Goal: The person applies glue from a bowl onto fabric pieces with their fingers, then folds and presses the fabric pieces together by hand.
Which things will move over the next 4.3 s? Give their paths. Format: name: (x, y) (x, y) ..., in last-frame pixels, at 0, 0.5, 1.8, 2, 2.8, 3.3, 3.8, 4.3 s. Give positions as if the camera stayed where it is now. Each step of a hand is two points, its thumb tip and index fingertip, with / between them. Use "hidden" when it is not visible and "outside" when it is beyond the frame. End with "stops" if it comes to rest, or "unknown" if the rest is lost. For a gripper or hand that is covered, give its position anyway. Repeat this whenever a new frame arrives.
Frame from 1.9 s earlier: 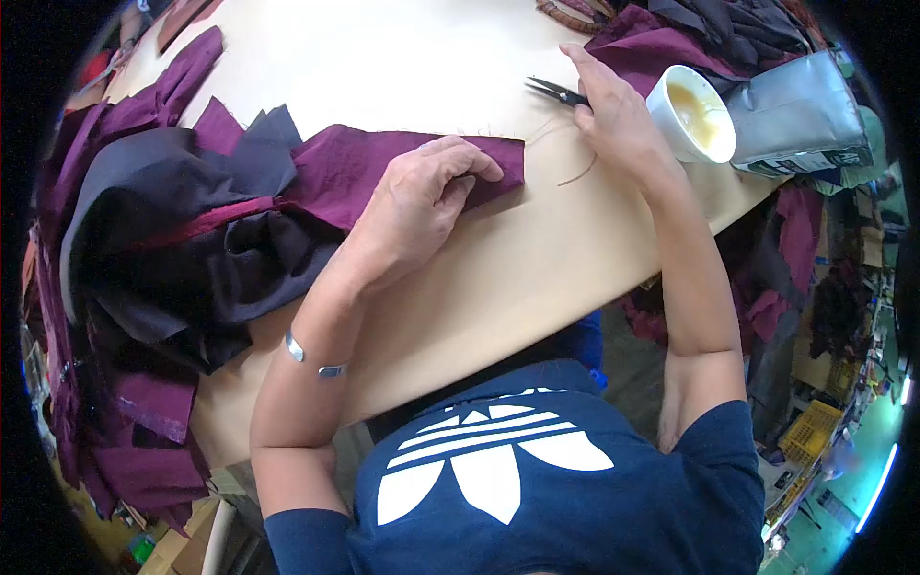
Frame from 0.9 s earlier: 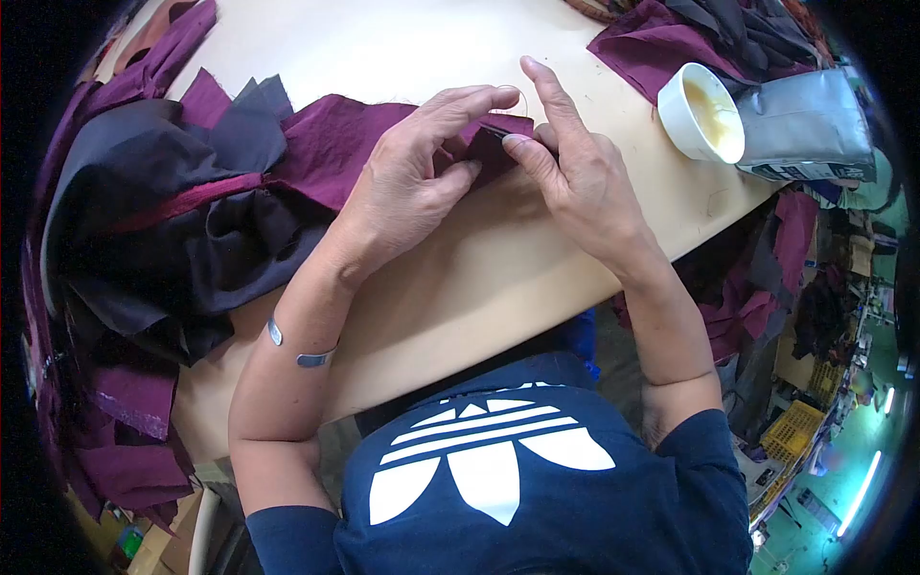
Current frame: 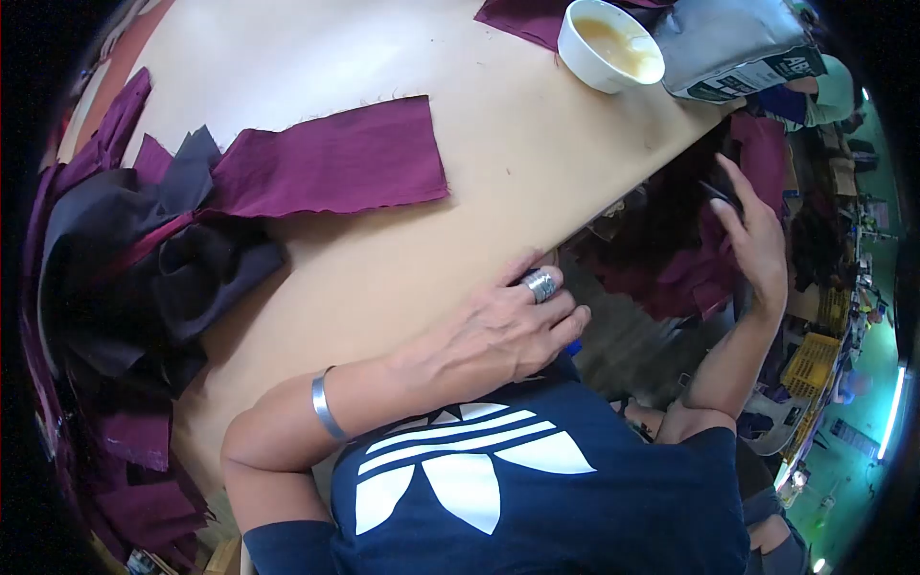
black thread snips: (716, 191) (503, 87) hidden hidden (533, 89) stops
maroon and dark gray garment piece: (194, 230) (194, 230) (191, 230) (192, 223) (205, 220) stops
left hand: (541, 342)/(580, 310) (254, 235)/(257, 177) (242, 274)/(276, 212) (255, 265)/(283, 211) (253, 257)/(287, 210) (251, 261)/(285, 211) (260, 254)/(286, 213) (259, 254)/(285, 214)
right hand: (717, 203)/(722, 156) (498, 113)/(484, 45) (450, 70)/(377, 22) (464, 103)/(394, 50) (624, 88)/(623, 45) (524, 140)/(493, 97) (488, 99)/(446, 69) (457, 110)/(444, 80)

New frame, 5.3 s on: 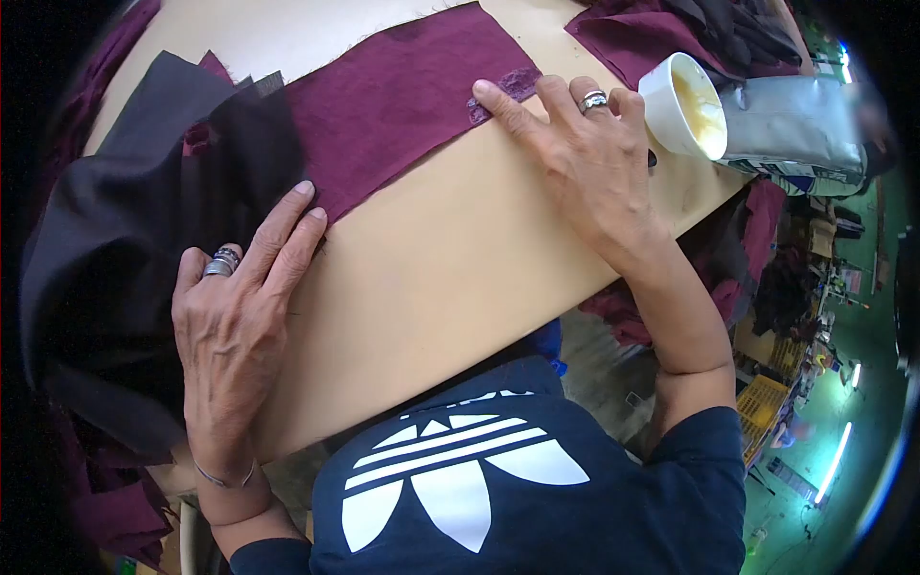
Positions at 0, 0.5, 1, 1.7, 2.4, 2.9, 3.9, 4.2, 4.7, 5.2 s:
left hand: (266, 258)/(308, 214) (268, 262)/(308, 214) (263, 260)/(305, 210) (262, 262)/(306, 212) (271, 266)/(307, 211) (250, 273)/(287, 219) (255, 284)/(266, 242) (263, 279)/(268, 235) (261, 287)/(269, 233) (271, 280)/(270, 236)
right hand: (540, 137)/(481, 90) (458, 186)/(416, 145) (703, 159)/(708, 104) (694, 181)/(698, 136) (447, 214)/(409, 153) (451, 195)/(399, 142) (372, 244)/(318, 206) (355, 249)/(327, 209) (356, 251)/(332, 221) (360, 255)/(339, 227)

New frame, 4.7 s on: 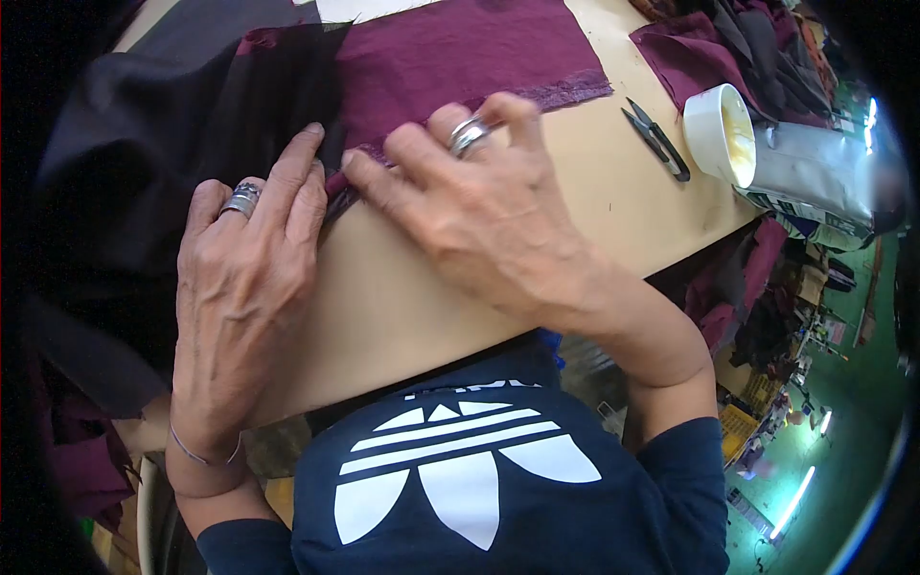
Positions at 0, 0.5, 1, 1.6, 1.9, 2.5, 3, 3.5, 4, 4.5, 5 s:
maroon and dark gray garment piece: (237, 112) (238, 112) (239, 108) (188, 128) (127, 181) hidden (150, 107) (114, 115) (80, 159) hidden hidden
left hand: (282, 222)/(303, 162) (293, 217)/(304, 166) (291, 218)/(304, 164) (282, 229)/(302, 168) (327, 223)/(324, 180) (240, 61)/(258, 18) unknown
right hand: (401, 200)/(378, 164) (406, 205)/(385, 171) (418, 201)/(398, 168) (625, 120)/(603, 85) unknown

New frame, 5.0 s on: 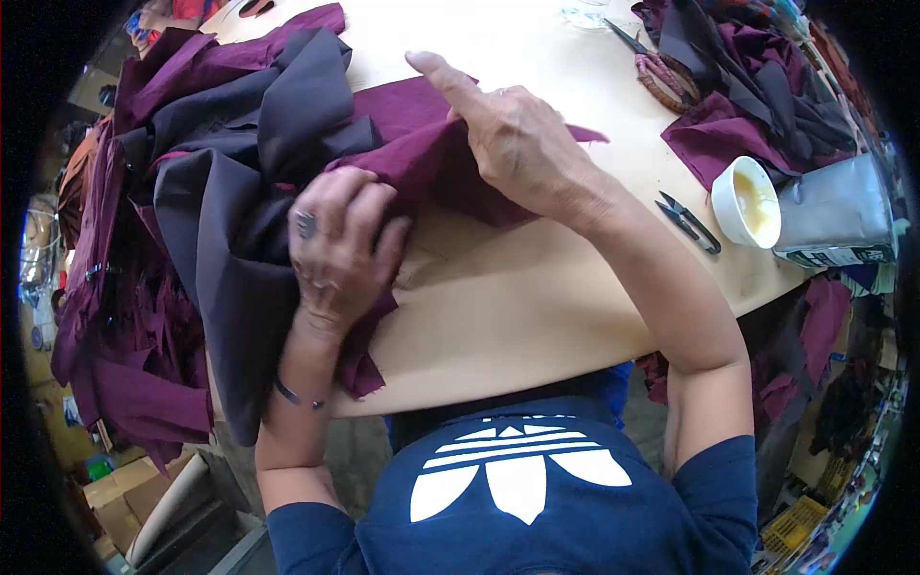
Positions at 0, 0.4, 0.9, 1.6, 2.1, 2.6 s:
maroon and dark gray garment piece: (280, 180) (299, 179) (281, 191) (306, 178) (311, 165) (309, 150)
left hand: (386, 218)/(385, 188) (335, 257)/(355, 218) (384, 236)/(384, 207) (426, 264)/(447, 249) (402, 178)/(384, 143) (276, 168)/(333, 111)
right hand: (480, 117)/(413, 55) (507, 99)/(438, 29) (410, 113)/(270, 91) (386, 100)/outside (409, 29)/outside (406, 53)/outside

